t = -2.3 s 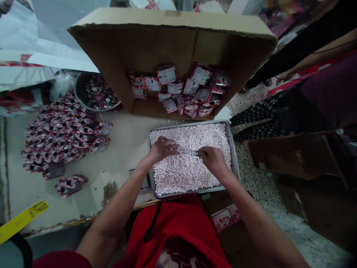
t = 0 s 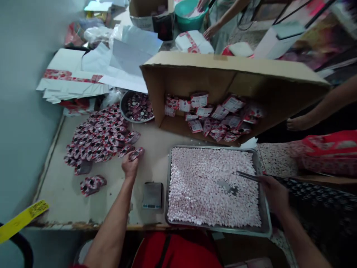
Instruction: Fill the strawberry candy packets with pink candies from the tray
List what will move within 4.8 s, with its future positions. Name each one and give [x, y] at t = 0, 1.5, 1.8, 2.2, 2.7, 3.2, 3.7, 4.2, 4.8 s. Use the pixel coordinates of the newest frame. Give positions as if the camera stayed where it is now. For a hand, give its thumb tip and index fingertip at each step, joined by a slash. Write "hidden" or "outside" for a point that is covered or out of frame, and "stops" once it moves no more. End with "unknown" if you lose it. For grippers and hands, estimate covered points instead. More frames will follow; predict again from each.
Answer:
metal scoop: [249, 176] [212, 171] [216, 175] [240, 202] [242, 193] [230, 179] [232, 183] [234, 193] [227, 189]
strawberry candy packet: hidden [190, 165] [189, 167] [192, 175] [209, 170] [202, 172] [205, 173] [177, 161] [143, 139]
left hand: [139, 156]/[136, 152] [190, 171]/[193, 166] [191, 172]/[191, 165] [193, 181]/[191, 172] [212, 175]/[207, 167] [207, 177]/[205, 169] [205, 177]/[206, 171] [180, 165]/[177, 159] [165, 132]/[164, 128]
right hand: [259, 181]/[256, 182] [230, 173]/[224, 174] [237, 180]/[229, 178] [254, 209]/[251, 207] [242, 192]/[239, 191] [250, 181]/[242, 180] [245, 188]/[241, 186] [250, 203]/[244, 198] [232, 190]/[228, 189]

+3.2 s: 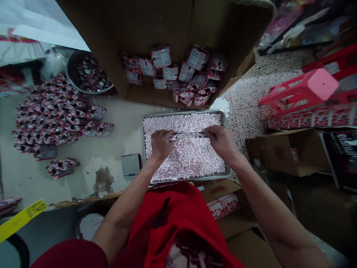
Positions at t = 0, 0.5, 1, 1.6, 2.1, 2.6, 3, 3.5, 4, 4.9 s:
metal scoop: [191, 135] [195, 139] [199, 149] [196, 148] [185, 143] [182, 131] [195, 136] [195, 144] [177, 138] [216, 150]
strawberry candy packet: [171, 137] [174, 137] [147, 131] [106, 114] stops
strawberry candy packet: hidden hidden hidden [156, 81] [156, 93] [164, 131] [168, 133] [156, 137] [160, 141] [125, 142]
left hand: [175, 139]/[173, 133] [173, 140]/[174, 134] [149, 134]/[145, 128] [129, 102]/[127, 98] [161, 97]/[156, 91] [169, 135]/[168, 129] [170, 138]/[168, 131] [160, 140]/[157, 134] [164, 144]/[161, 138] [127, 144]/[122, 141]
right hand: [206, 133]/[201, 134] [205, 141]/[203, 141] [210, 153]/[207, 151] [200, 148]/[197, 148] [196, 143]/[195, 144] [195, 128]/[194, 130] [211, 136]/[208, 137] [197, 143]/[197, 144] [186, 135]/[183, 136] [228, 152]/[227, 150]

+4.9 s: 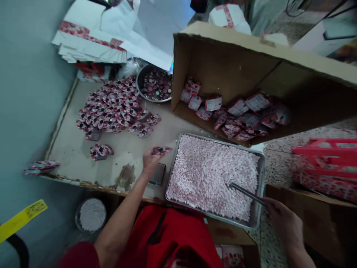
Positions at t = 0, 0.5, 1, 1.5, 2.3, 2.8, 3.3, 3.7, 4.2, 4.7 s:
metal scoop: [247, 193] [212, 171] [225, 177] [223, 155] [227, 171] [227, 176] [218, 172] [252, 194] [218, 174] [242, 167]
strawberry candy packet: [161, 150] [134, 143] stops
strawberry candy packet: hidden hidden [195, 101] [197, 149] [196, 155] [196, 157] [191, 160] [154, 137] [156, 135] [157, 134]
strawberry candy packet: hidden hidden hidden hidden hidden hidden hidden [206, 109] [221, 107] [208, 137]
large open cardboard box: [245, 86] [245, 86] [241, 84] [233, 76] stops
left hand: [163, 153]/[159, 148] [173, 117]/[171, 110] [196, 106]/[195, 100] [199, 149]/[204, 147] [193, 156]/[200, 153] [198, 164]/[201, 156] [193, 166]/[195, 158] [160, 140]/[157, 135] [225, 108]/[219, 104] [217, 139]/[210, 134]
right hand: [265, 203]/[261, 199] [212, 170]/[209, 172] [233, 181]/[229, 180] [243, 162]/[236, 161] [237, 175]/[234, 175] [245, 184]/[241, 183] [239, 178]/[231, 176] [267, 202]/[263, 200] [220, 171]/[216, 173] [261, 173]/[257, 173]

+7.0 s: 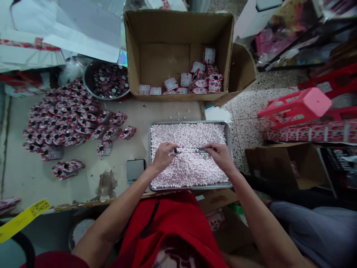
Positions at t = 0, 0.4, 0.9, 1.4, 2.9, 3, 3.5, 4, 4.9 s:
metal scoop: [193, 150] [183, 151] [197, 153] [193, 151] [208, 154] [209, 156] [186, 150] [177, 143] [189, 150]
strawberry candy packet: [175, 150] [169, 151] [149, 149] [130, 147] stops
strawberry candy packet: hidden hidden [168, 91] [170, 89] [166, 141] [168, 143] [165, 143] [165, 144] hidden
left hand: [175, 154]/[178, 147] [170, 153]/[173, 146] [139, 131]/[136, 127] [171, 90]/[170, 87] [169, 146]/[170, 139] [169, 147]/[170, 139] [164, 146]/[165, 141] [164, 148]/[165, 143] [150, 87]/[150, 83]
right hand: [206, 149]/[202, 150] [197, 151]/[192, 151] [202, 154]/[199, 155] [202, 152]/[199, 153] [222, 156]/[218, 156] [217, 156]/[213, 156] [201, 150]/[199, 151] [189, 143]/[184, 144] [192, 150]/[190, 152]

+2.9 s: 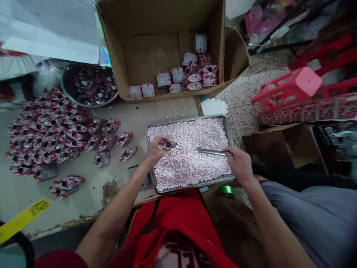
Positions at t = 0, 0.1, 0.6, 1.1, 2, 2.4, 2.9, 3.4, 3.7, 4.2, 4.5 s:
metal scoop: [211, 152] [211, 153] [189, 151] [180, 147] [191, 150] [196, 152] [194, 139] [196, 150] [206, 150] [192, 153] [185, 153]
strawberry candy packet: [167, 144] [169, 146] [166, 146] [166, 147] hidden hidden [127, 122] stops
strawberry candy packet: [163, 79] [163, 79] [163, 79] [163, 79] [163, 79] [163, 75] [170, 138] [177, 148] [172, 153] [168, 151] [169, 153]
left hand: [170, 149]/[170, 142] [170, 150]/[170, 142] [165, 149]/[166, 144] [165, 151]/[166, 146] [142, 88]/[141, 84] [166, 79]/[163, 72] [172, 142]/[175, 136] [176, 152]/[180, 148] [174, 158]/[173, 149] [167, 156]/[168, 149] [168, 157]/[172, 151]
right hand: [226, 153]/[221, 153] [220, 153]/[216, 153] [204, 150]/[201, 150] [192, 146]/[186, 147] [194, 149]/[192, 151] [206, 151]/[203, 153] [214, 139]/[211, 140] [215, 150]/[208, 150] [214, 149]/[211, 150] [206, 152]/[203, 152] [197, 151]/[192, 152]

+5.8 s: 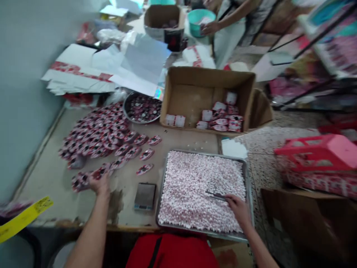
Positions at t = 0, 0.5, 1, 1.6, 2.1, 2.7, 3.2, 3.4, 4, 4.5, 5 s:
metal scoop: [216, 195] [212, 189] [212, 197] [223, 182] [212, 183] [208, 185] [204, 180] [203, 183] [240, 183] [210, 182] [217, 190]
strawberry candy packet: [100, 173] hidden hidden [114, 161] [114, 161] [114, 161] [114, 161] [114, 161] [114, 161] hidden hidden
strawberry candy packet: [207, 115] [208, 114] [201, 114] [188, 165] [190, 175] [184, 172] [182, 173] [184, 174] [118, 179] hidden hidden
strawberry candy packet: [170, 120] [170, 120] [170, 120] [170, 120] [170, 120] [170, 120] [170, 120] [170, 120] [170, 120] [175, 116] [177, 122]
left hand: [135, 161]/[128, 161] [220, 125]/[217, 114] [213, 115]/[208, 113] [196, 174]/[195, 165] [191, 181]/[197, 177] [186, 180]/[188, 173] [184, 179]/[189, 174] [186, 180]/[190, 175] [125, 182]/[117, 181] [184, 118]/[186, 114] [186, 128]/[182, 119]
right hand: [227, 199]/[225, 198] [213, 189]/[210, 190] [226, 202]/[221, 203] [241, 188]/[237, 186] [225, 185]/[218, 184] [218, 189]/[216, 189] [219, 183]/[216, 182] [214, 186]/[208, 186] [252, 188]/[248, 187] [220, 184]/[217, 185] [234, 193]/[229, 193]

